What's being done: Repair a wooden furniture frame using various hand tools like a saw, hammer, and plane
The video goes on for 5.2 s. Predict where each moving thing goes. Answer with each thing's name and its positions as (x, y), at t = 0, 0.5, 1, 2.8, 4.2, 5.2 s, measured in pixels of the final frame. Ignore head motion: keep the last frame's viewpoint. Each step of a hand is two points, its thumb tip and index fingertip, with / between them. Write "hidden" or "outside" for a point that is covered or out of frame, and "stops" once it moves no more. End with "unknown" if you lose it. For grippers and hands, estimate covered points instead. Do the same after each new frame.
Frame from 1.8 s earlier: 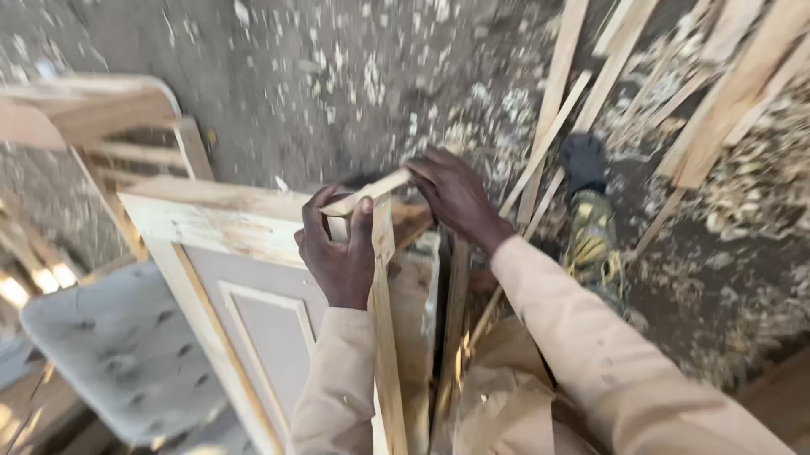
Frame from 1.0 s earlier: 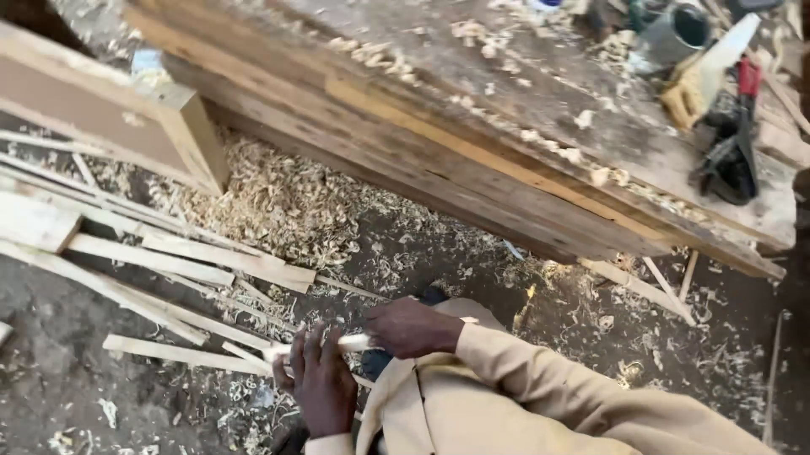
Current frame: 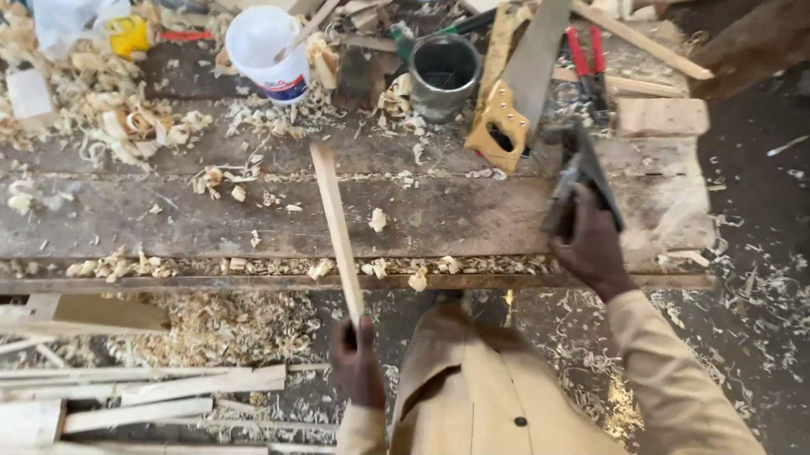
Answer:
long pale wooden strip: (338, 236) (314, 190) (346, 205) (703, 174) (757, 142) (797, 125)
metal hand plane: (582, 186) (450, 193) (396, 168) stops
hand saw with yellow handle: (525, 82) (525, 82) (531, 89) outside (758, 264) (760, 207)
left hand: (366, 319)/(370, 326) (372, 200)/(326, 216) (364, 224)/(377, 211) unknown
right hand: (556, 237)/(567, 184) (460, 213)/(456, 178) (473, 155)/(469, 94) outside outside outside

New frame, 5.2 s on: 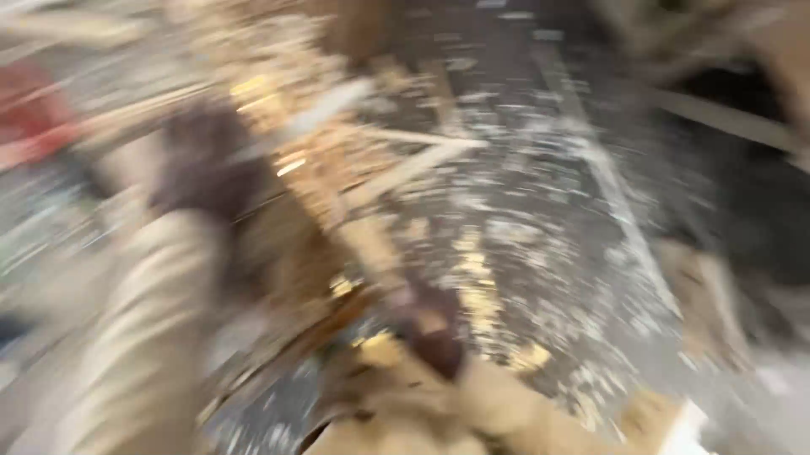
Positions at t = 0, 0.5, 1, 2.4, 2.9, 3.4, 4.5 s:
long pale wooden strip: (289, 126) (290, 128) (281, 157) (264, 169) (265, 174) (262, 169) (257, 170)
hand saw with yellow handle: (348, 215) (379, 248) (348, 235) (324, 231) (295, 227) (283, 229) (298, 238)
left hand: (299, 179)/(282, 126) (271, 190)/(283, 157) (253, 160)/(280, 137) (264, 171)/(237, 133) (270, 177)/(263, 141) (263, 169)/(234, 133) (253, 171)/(209, 133)
right hand: (458, 380)/(455, 350) (468, 354)/(451, 323) (429, 315)/(415, 290) (402, 292)/(388, 263) (375, 280)/(358, 249) (356, 274)/(339, 248) (388, 301)/(369, 276)

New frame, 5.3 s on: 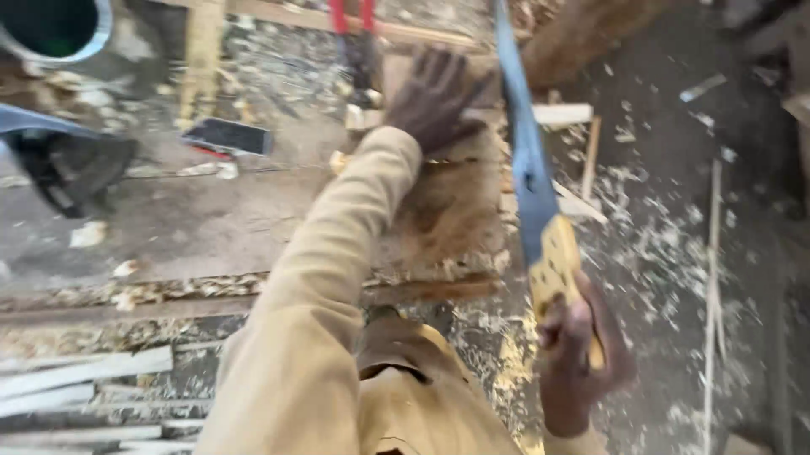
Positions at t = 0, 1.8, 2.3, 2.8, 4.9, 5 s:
long pale wooden strip: (475, 116) (425, 108) (397, 117) stops
short pale wooden piece: hidden (519, 109) (444, 103) (161, 204) (128, 205) (146, 204)
hand saw with yellow handle: (535, 196) outside stops
try square with yellow blade: (202, 61) (202, 61) (202, 61) (202, 61) hidden (54, 122)
left hand: (484, 117)/(494, 60) (473, 87)/(487, 75) (438, 97)/(442, 85) (146, 203)/(154, 196) (181, 187)/(180, 175) (187, 187)/(193, 180)
right hand: (583, 294)/(579, 266) (517, 89)/(526, 83) (465, 101)/(479, 109) outside unknown

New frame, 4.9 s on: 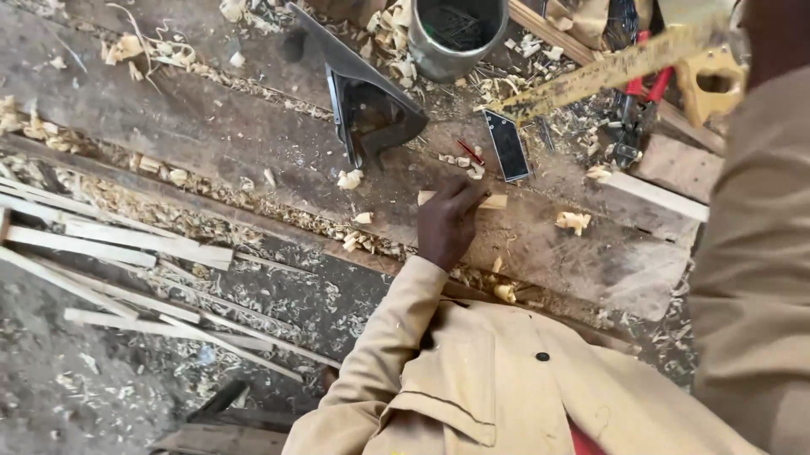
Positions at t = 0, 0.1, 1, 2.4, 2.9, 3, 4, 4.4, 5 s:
short pale wooden piece: (462, 200) (465, 201) (459, 201) (462, 215) (462, 215) (462, 215) (443, 218) (453, 216) (457, 219)
green claw hammer: hidden hidden (542, 239) (550, 253) (533, 254) (537, 259) (497, 252) (484, 244) (485, 233)
left hand: (484, 193)/(489, 184) (481, 192)/(486, 187) (481, 197)/(489, 197) (419, 182)/(421, 180) (495, 143)/(489, 140) (485, 136)/(484, 131) (419, 202)/(428, 205) (423, 201)/(431, 199) (428, 206)/(435, 208)

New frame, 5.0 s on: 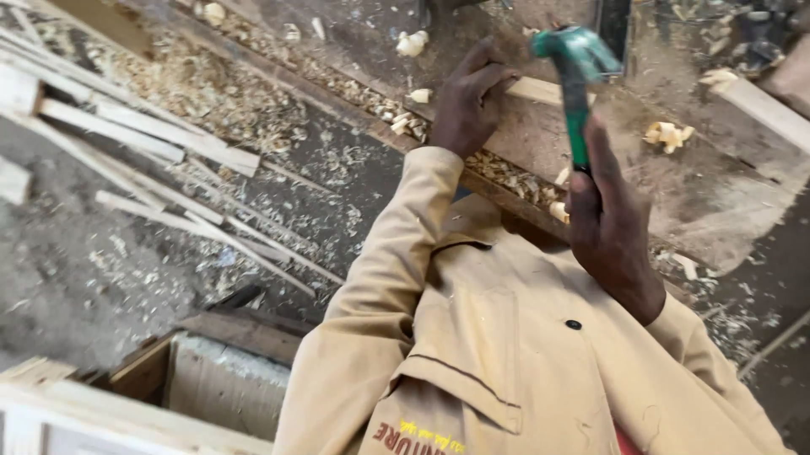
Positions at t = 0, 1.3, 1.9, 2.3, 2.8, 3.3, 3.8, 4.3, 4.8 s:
short pale wooden piece: (544, 91) outside outside outside outside outside outside outside outside
green claw hammer: (576, 111) (597, 19) (597, 19) (597, 19) (597, 19) (597, 19) (597, 19) (597, 19) hidden
left hand: (509, 76)/(516, 80) outside outside outside outside outside outside outside outside
right hand: (581, 180)/(598, 126) outside outside outside outside outside outside outside outside

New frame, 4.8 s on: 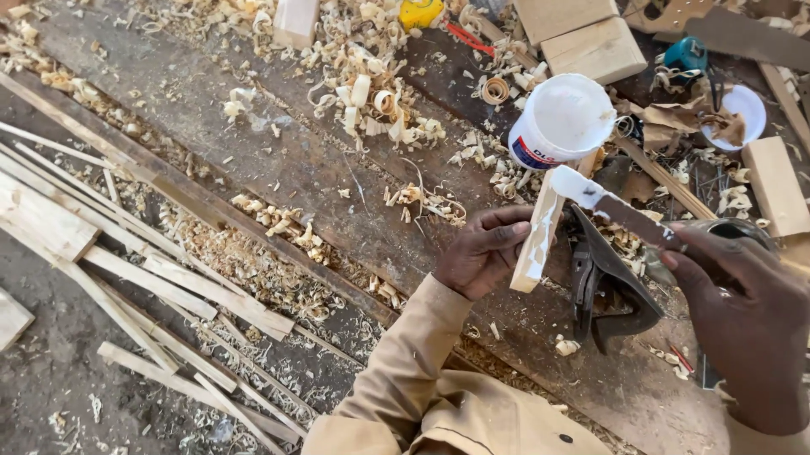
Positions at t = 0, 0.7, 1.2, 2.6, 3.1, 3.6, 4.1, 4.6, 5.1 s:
short pale wooden piece: (540, 230) (537, 217) (515, 212) outside outside outside outside outside outside
flat glue spreader stick: (623, 215) (610, 275) (603, 274) hidden hidden hidden hidden hidden hidden
left hand: (524, 232)/(543, 209) (521, 215)/(530, 200) (499, 209)/(509, 199) outside outside outside outside outside outside
right hand: (663, 257)/(679, 227) (654, 321)/(662, 283) (649, 322)/(652, 289) unknown

